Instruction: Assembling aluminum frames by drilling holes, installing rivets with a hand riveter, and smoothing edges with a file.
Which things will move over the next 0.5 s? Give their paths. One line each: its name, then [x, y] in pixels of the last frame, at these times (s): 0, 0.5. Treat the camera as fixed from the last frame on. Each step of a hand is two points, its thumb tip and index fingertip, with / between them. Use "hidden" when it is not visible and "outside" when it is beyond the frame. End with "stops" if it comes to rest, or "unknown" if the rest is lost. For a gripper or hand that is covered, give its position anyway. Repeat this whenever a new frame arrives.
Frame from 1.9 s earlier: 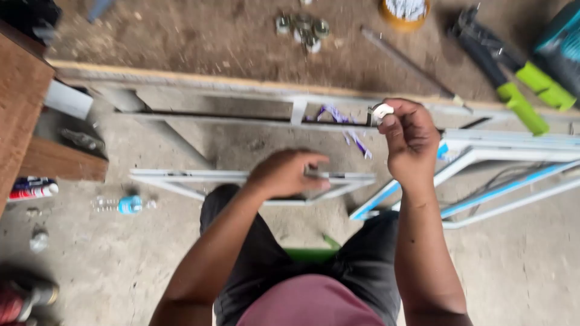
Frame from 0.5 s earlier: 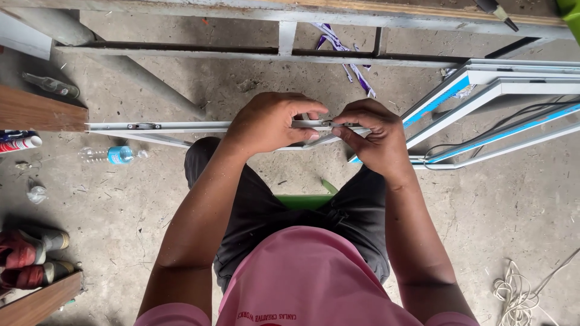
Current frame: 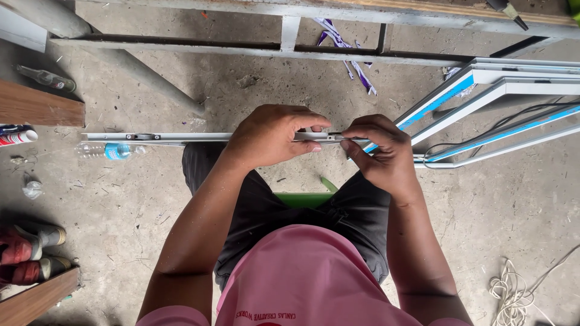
right hand: [342, 141]/[342, 134] [353, 152]/[354, 143]

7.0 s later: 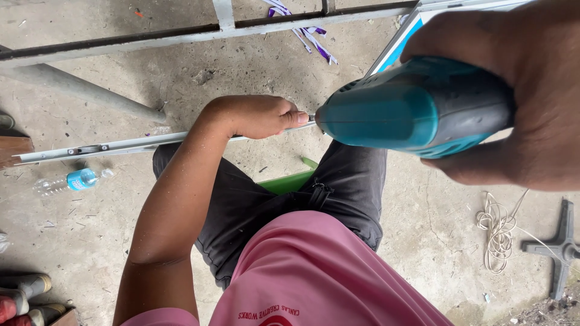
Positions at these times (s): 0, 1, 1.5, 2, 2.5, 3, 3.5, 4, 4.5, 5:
white aluminum window frame: [181, 139] [187, 137] [180, 133] [167, 144] [169, 142] [179, 145] [170, 147] [165, 153] [175, 160] [166, 157]
black hand riveter with green handles: hidden outside outside [498, 41] [353, 170] [374, 150] [333, 164] [327, 162] [334, 158] [353, 160]
left hand: [301, 116]/[290, 131] [303, 111]/[295, 125] [301, 117]/[286, 130] [304, 117]/[280, 133] [305, 118]/[282, 134] [303, 123]/[288, 134] [304, 119]/[276, 132] [306, 115]/[271, 129] [306, 131]/[283, 146] [306, 123]/[295, 140]

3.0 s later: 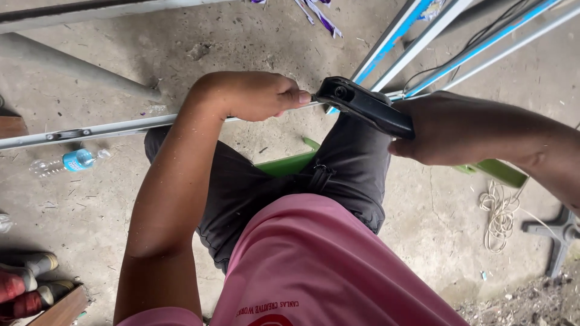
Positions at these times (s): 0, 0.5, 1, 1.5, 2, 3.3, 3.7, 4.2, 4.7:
white aluminum window frame: [172, 120] [175, 119] [175, 124] [176, 139] [176, 133] [178, 126] [175, 128] [177, 123] [177, 121]
black hand riveter with green handles: [403, 122] [352, 140] [343, 137] [351, 133] [373, 136] [419, 121] [398, 129] [400, 107] [406, 85]
left hand: [309, 96]/[293, 110] [311, 92]/[279, 107] [313, 88]/[274, 103] [313, 105]/[287, 122] [312, 96]/[299, 116] [312, 99]/[285, 112] [311, 89]/[278, 109] [312, 83]/[281, 103] [310, 80]/[282, 102]
right hand: [395, 145]/[402, 142] [371, 149]/[394, 151] [369, 148]/[403, 145] [370, 156]/[396, 155] [389, 148]/[404, 149] [379, 142]/[418, 147] [379, 138]/[391, 137] [364, 130]/[380, 131] [379, 120]/[389, 118]

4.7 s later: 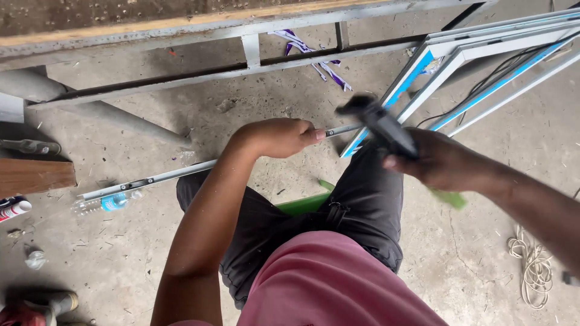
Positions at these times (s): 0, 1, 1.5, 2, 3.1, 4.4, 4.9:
white aluminum window frame: [210, 166] [227, 112] stops
black hand riveter with green handles: [397, 140] [492, 173] [464, 191] [392, 162] [379, 149] outside outside
left hand: [325, 132]/[301, 149] outside unknown
right hand: [386, 164]/[396, 162] [487, 172]/[474, 195] [462, 196]/[451, 219] [427, 168]/[405, 172] [366, 158]/[368, 148] outside outside

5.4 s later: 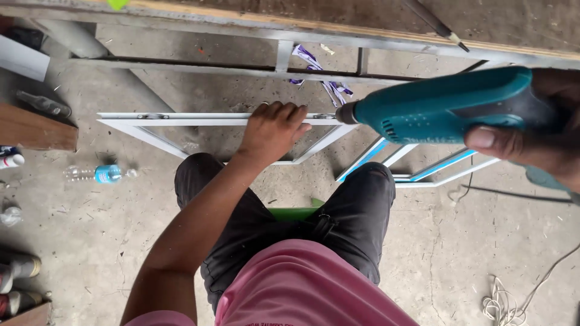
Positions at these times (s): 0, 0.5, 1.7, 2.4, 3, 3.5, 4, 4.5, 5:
white aluminum window frame: [231, 129] [229, 134] [227, 137] [227, 137] [233, 129] [247, 127] [246, 106] [252, 112] [252, 112]
teal electric drill: [449, 109] [431, 92] [417, 84] [411, 74] [548, 0] outside outside outside outside
left hand: [309, 124]/[300, 112] [311, 133]/[303, 118] [313, 128]/[303, 123] [312, 133]/[303, 123] [309, 118]/[295, 116] [297, 109]/[320, 104] [311, 103]/[310, 75] outside outside
right hand: [477, 134]/[483, 98] [459, 120]/[454, 79] [419, 135]/[436, 64] [409, 123]/[425, 48] unknown

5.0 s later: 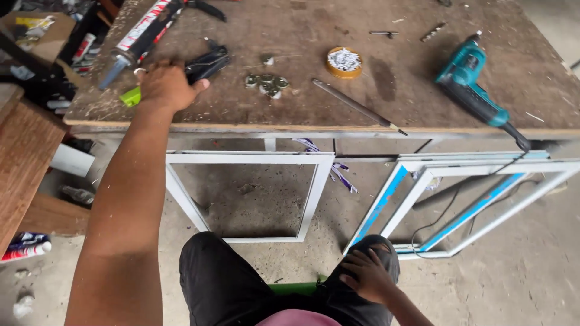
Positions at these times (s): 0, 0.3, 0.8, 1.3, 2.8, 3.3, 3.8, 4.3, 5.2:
white aluminum window frame: [249, 195] [249, 195] [249, 195] [249, 195] [238, 190] [225, 210] [224, 211] [221, 213] [221, 216]
black hand riveter with green handles: [181, 77] [162, 54] [395, 207] [383, 266] [350, 260] [330, 236] [339, 244] [353, 228] [358, 232]
left hand: [208, 81]/[181, 67] [191, 59]/[153, 35] [385, 232]/[377, 192] [221, 258]/[220, 247] [291, 177]/[285, 154] [292, 206]/[284, 196] [290, 207]/[282, 198] [291, 207]/[283, 200] [285, 209]/[278, 203]
right hand: [342, 277]/[339, 266] [385, 248]/[396, 257] [378, 222]/[373, 195] [375, 255]/[372, 262] [339, 263]/[340, 262] [326, 251]/[326, 247] [333, 260]/[333, 256] [341, 238]/[361, 246] [354, 247]/[361, 250]

